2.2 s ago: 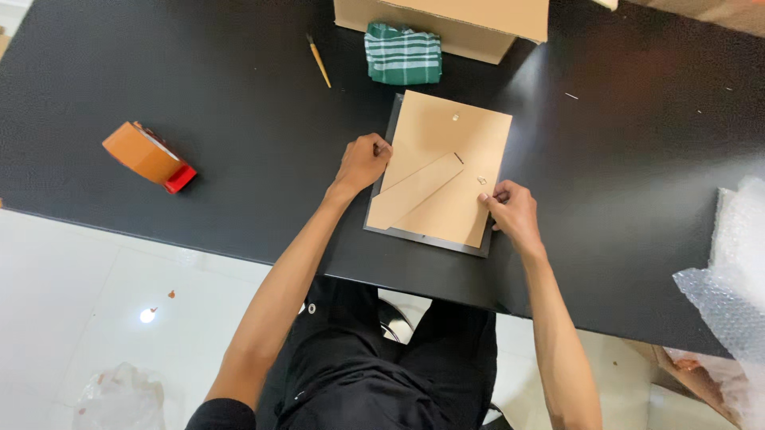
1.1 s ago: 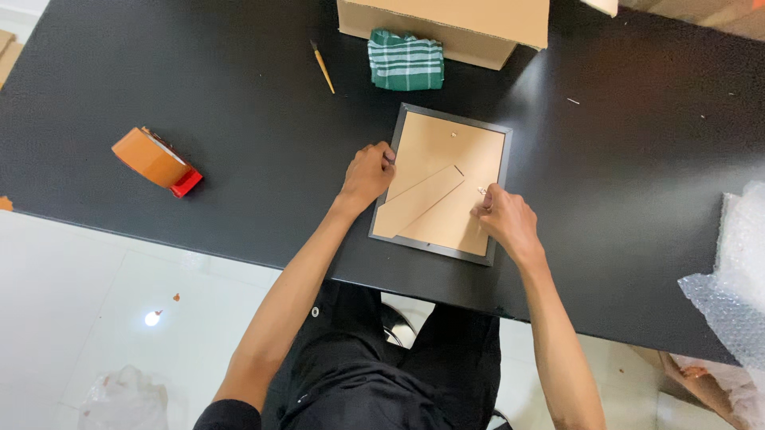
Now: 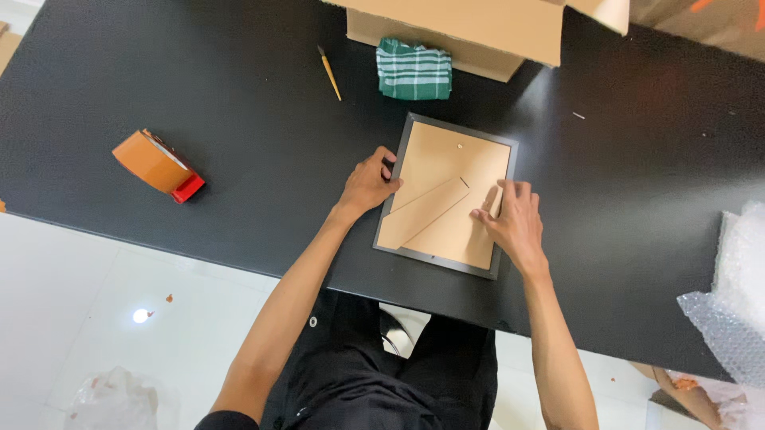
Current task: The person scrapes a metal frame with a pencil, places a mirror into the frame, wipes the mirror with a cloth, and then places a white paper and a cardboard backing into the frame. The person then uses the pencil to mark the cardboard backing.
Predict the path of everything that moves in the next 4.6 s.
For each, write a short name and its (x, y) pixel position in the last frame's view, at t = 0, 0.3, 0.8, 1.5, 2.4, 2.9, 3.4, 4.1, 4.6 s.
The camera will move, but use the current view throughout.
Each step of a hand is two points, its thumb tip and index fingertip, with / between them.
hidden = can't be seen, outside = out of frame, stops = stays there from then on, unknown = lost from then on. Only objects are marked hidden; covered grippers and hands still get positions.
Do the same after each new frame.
pencil-like wooden-handled tool: (330, 74) (330, 74) (330, 74) (364, 93) (420, 198) (409, 199) (408, 202) hidden hidden
left hand: (398, 182)/(392, 164) (380, 182)/(384, 171) (369, 210)/(379, 196) (368, 208)/(380, 194) (395, 221)/(387, 185) stops
right hand: (474, 213)/(497, 194) (468, 175)/(478, 173) (340, 105)/(349, 98) (377, 105)/(372, 98) (419, 203)/(419, 202) (410, 203)/(403, 198) (413, 212)/(401, 199) stops

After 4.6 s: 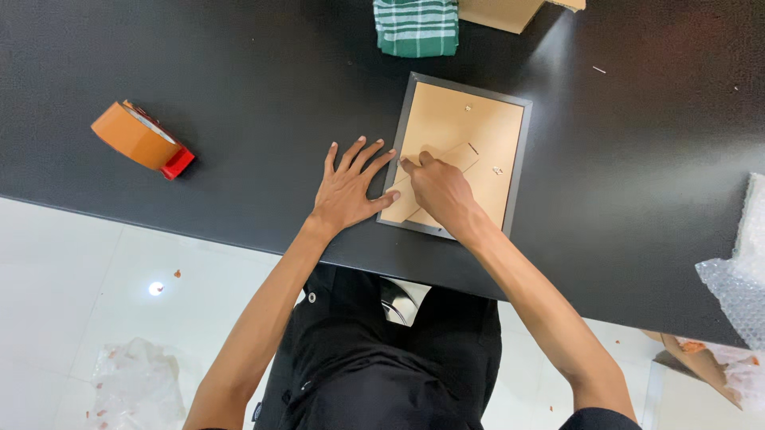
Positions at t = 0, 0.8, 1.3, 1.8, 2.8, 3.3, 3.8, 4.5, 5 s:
pencil-like wooden-handled tool: hidden hidden (426, 170) (425, 171) (485, 225) (483, 220) (475, 213) (471, 199) (487, 197)
right hand: (419, 178)/(404, 165) (420, 186)/(407, 167) (436, 186)/(418, 168) (425, 175)/(426, 176) (467, 229)/(465, 232) (455, 228)/(454, 228) (454, 228)/(454, 228) (449, 214)/(451, 218) (460, 208)/(461, 211)

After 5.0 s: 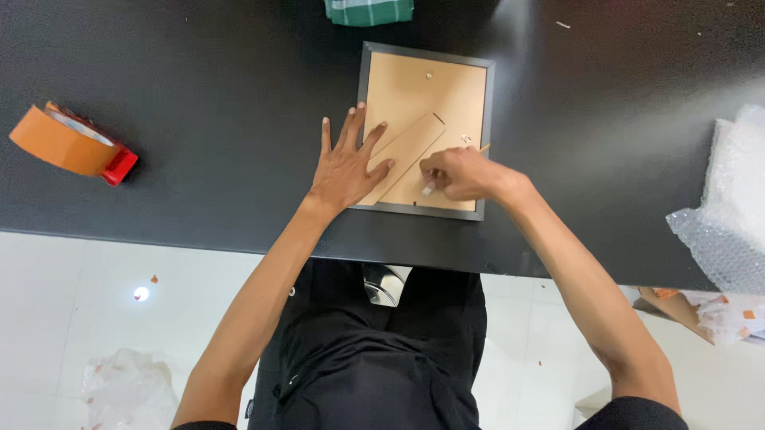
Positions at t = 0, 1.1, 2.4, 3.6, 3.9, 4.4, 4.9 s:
pencil-like wooden-handled tool: (457, 170) (442, 171) (438, 171) outside outside (215, 1) (215, 1)
left hand: (394, 159)/(384, 126) (394, 160)/(385, 127) (389, 173)/(393, 164) (229, 10)/(226, 13) (216, 0)/(212, 1) (283, 42)/(281, 35) (401, 144)/(384, 116)
right hand: (431, 184)/(432, 186) (418, 198)/(413, 183) (442, 191)/(445, 173) (490, 155)/(492, 151) (490, 150)/(491, 147) (492, 152)/(497, 142) (491, 160)/(506, 144)

